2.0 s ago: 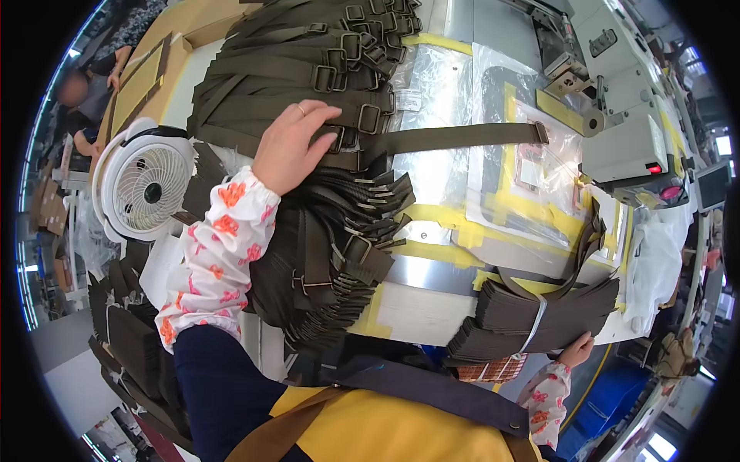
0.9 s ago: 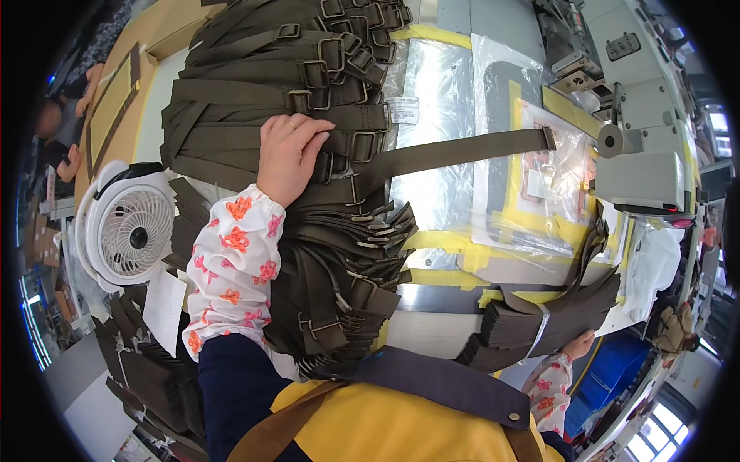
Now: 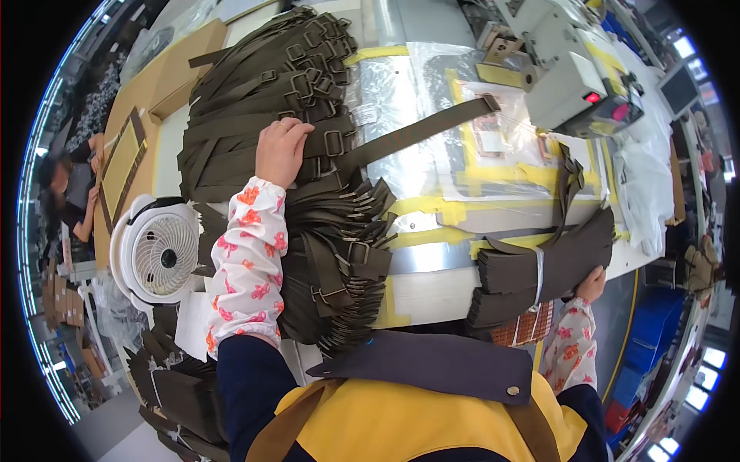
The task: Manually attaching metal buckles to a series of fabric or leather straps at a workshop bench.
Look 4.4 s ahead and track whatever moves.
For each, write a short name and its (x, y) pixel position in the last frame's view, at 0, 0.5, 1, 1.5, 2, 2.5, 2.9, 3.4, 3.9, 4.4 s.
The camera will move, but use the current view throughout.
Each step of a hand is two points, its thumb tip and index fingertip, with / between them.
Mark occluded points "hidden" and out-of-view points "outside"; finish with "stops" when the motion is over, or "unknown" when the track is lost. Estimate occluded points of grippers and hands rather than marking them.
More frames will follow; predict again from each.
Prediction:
olive webbing strap: hidden hidden hidden hidden (592, 217) (587, 190) (599, 223) (602, 212) (605, 212) (583, 215)
metal slider buckle: hidden hidden hidden (609, 192) (609, 197) (611, 194) (609, 196) (614, 178) (606, 213) (585, 201)
left hand: (307, 135)/(308, 128) (433, 350)/(448, 332) (493, 307)/(504, 271) (592, 215)/(590, 205) (592, 222)/(593, 215) (587, 187)/(582, 183) (603, 209)/(596, 211) (601, 203)/(596, 199) (606, 207)/(605, 199) (588, 216)/(584, 214)
right hand: (599, 265)/(593, 270) (597, 258)/(592, 266) (597, 262)/(592, 276) (611, 175)/(600, 171) (609, 191)/(597, 177) (615, 187)/(609, 172) (606, 203)/(600, 190) (616, 176)/(610, 177) (600, 210)/(595, 206) (582, 202)/(578, 201)

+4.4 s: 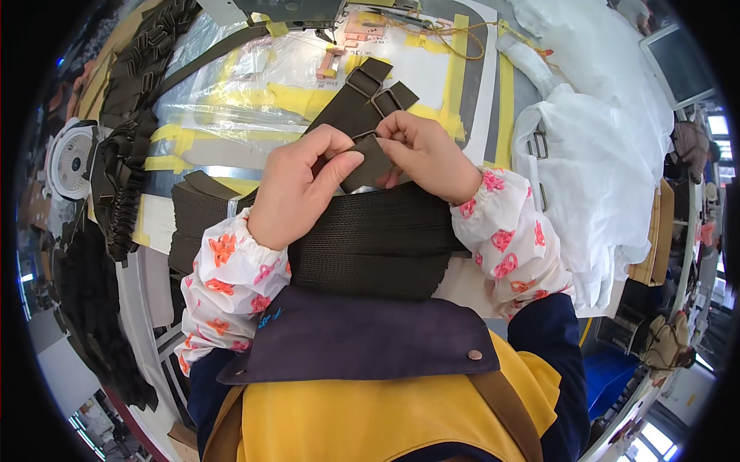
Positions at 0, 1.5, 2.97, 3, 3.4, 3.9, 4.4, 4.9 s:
olive webbing strap: (364, 165) (388, 114) (388, 114) (388, 114) hidden hidden hidden hidden
olive webbing strap: hidden (434, 158) (405, 154) (411, 145) (395, 125) (395, 125) (395, 125) hidden
olive webbing strap: hidden hidden hidden hidden hidden (422, 185) (430, 163) (429, 162)
metal slider buckle: (364, 139) (394, 112) (394, 112) (394, 112) hidden hidden hidden hidden
metal slider buckle: (539, 144) (551, 125) (407, 156) (412, 147) (409, 118) (409, 118) (409, 118) hidden
metal slider buckle: (542, 198) (542, 198) hidden hidden (540, 189) (541, 181) (503, 164) (482, 206)
left hand: (354, 163)/(347, 158) (417, 153)/(416, 144) (390, 160)/(388, 143) (395, 159)/(391, 145) (406, 160)/(400, 151) (417, 182)/(410, 185) (417, 155)/(414, 147) (415, 152)/(417, 145)
right hand: (374, 145)/(376, 145) (558, 132)/(563, 124) (426, 140)/(426, 134) (438, 134)/(438, 127) (542, 198)/(547, 185) (551, 180)/(544, 179) (516, 178)/(508, 158) (485, 204)/(488, 194)

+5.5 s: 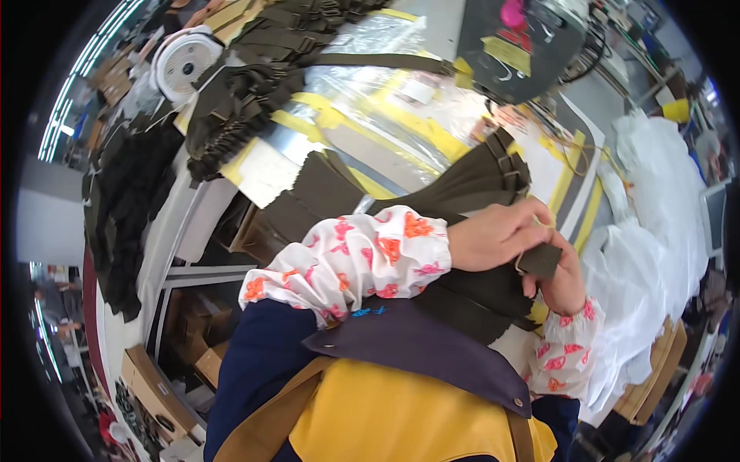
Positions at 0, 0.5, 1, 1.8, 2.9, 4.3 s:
olive webbing strap: (534, 261) (484, 228) (505, 228) (519, 206) stops
metal slider buckle: (523, 262) (495, 210) (495, 236) (519, 211) stops
metal slider buckle: hidden hidden hidden hidden (600, 288) (517, 250)
left hand: (538, 237)/(542, 228) (485, 216)/(481, 208) (494, 235)/(492, 226) (497, 258)/(495, 251) (523, 241)/(525, 236) (508, 254)/(520, 245)
right hand: (535, 246)/(533, 250) (498, 219)/(499, 223) (524, 232)/(525, 226) (575, 324)/(583, 318) (601, 296)/(606, 294) (520, 241)/(515, 239)

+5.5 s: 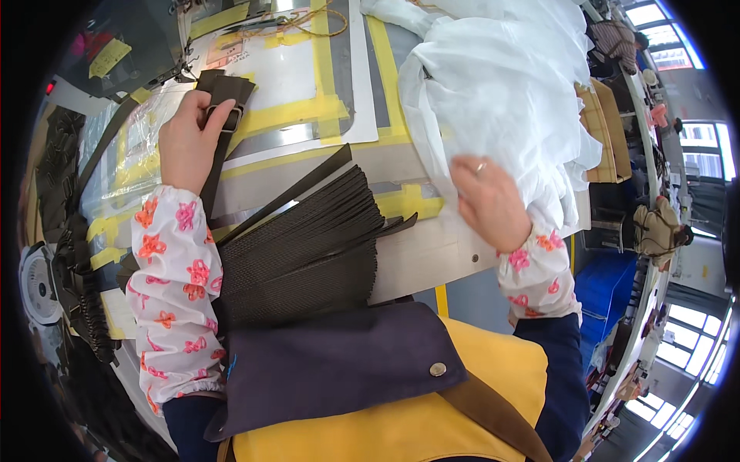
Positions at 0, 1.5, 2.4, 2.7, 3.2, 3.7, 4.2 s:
white cloth sheet: (497, 98) (502, 113) (488, 94) stops
olive webbing strap: hidden hidden (327, 164) (305, 146) (283, 158) (301, 173) (259, 200)
metal slider buckle: hidden (410, 104) (422, 96) (363, 98) (316, 115) (289, 180) (256, 179)
left hand: (230, 105)/(214, 111) (364, 69)/(353, 70) (309, 171)/(309, 165) (284, 157)/(285, 142) (255, 165)/(259, 151) (260, 173)/(266, 146) (245, 198)/(235, 199)
right hand: (455, 188)/(456, 173) (559, 87)/(565, 81) (429, 99)/(425, 86) (375, 97)/(358, 81) (334, 100)/(326, 109) (292, 161)/(290, 158) (262, 187)/(274, 184)

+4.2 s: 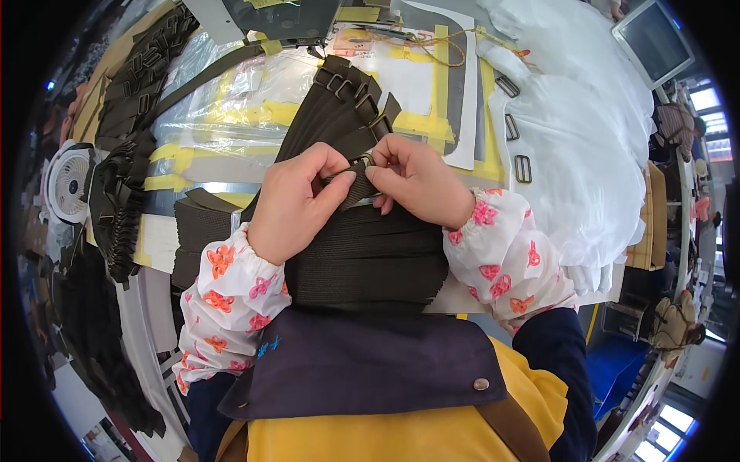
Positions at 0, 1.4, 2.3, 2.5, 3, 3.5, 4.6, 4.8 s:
olive webbing strap: (358, 185) (375, 124) hidden hidden hidden hidden hidden hidden
olive webbing strap: hidden (425, 160) (374, 179) (367, 179) (378, 129) (377, 136) hidden hidden
olive webbing strap: hidden hidden hidden hidden hidden hidden (420, 143) (429, 163)
metal slider buckle: (362, 165) (381, 119) hidden hidden hidden hidden hidden hidden
metal slider buckle: (523, 169) (474, 153) (372, 155) (370, 161) (383, 127) (387, 127) hidden hidden
metal slider buckle: (511, 126) (511, 126) (511, 126) (511, 126) (516, 124) (521, 122) (472, 152) (438, 152)
left hand: (349, 178)/(338, 175) (410, 161)/(409, 152) (366, 173)/(353, 171) (361, 170)/(349, 166) (384, 140)/(381, 120) (414, 192)/(407, 191) (397, 137)/(394, 134) (406, 156)/(407, 150)
right hand: (366, 174)/(376, 176) (485, 151)/(475, 142) (379, 164)/(384, 164) (373, 174)/(380, 169) (492, 119)/(496, 112) (523, 122)/(528, 121) (476, 155)/(462, 153) (451, 148)/(434, 148)

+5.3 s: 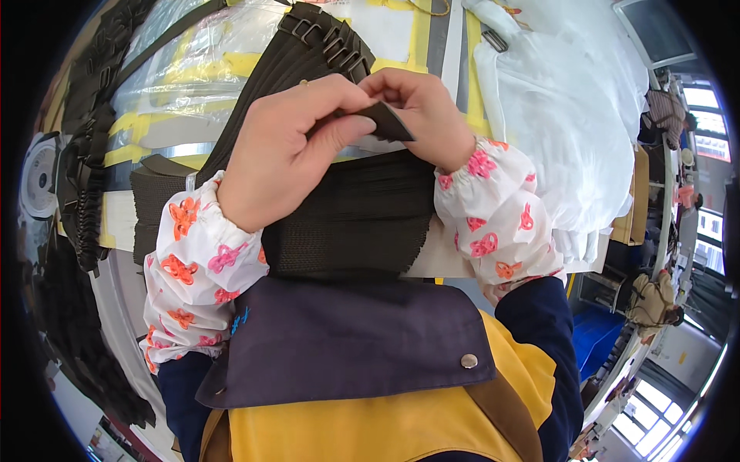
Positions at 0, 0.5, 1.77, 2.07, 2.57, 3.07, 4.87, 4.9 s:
white cloth sheet: (567, 115) (567, 115) (567, 115) (567, 115) (567, 115) (567, 115) (601, 42) (589, 30)
olive webbing strap: (382, 120) (334, 123) (356, 57) hidden hidden hidden hidden hidden
olive webbing strap: hidden hidden (394, 96) (397, 115) (387, 117) (331, 135) hidden hidden
metal slider buckle: (372, 115) (335, 107) (360, 53) hidden hidden hidden hidden hidden
metal slider buckle: (495, 39) (495, 39) (447, 83) (405, 105) (373, 121) (333, 114) hidden hidden
left hand: (356, 121)/(351, 104) (333, 105)/(325, 98) (368, 98)/(369, 91) (373, 108)/(378, 96) (361, 121)/(360, 103) (325, 119)/(315, 110) outside outside
right hand: (357, 101)/(359, 97) (350, 119)/(354, 115) (458, 82)/(443, 78) (423, 93)/(407, 96) (368, 100)/(365, 98) (340, 128)/(347, 120) (644, 120)/(644, 108) (642, 106)/(641, 95)

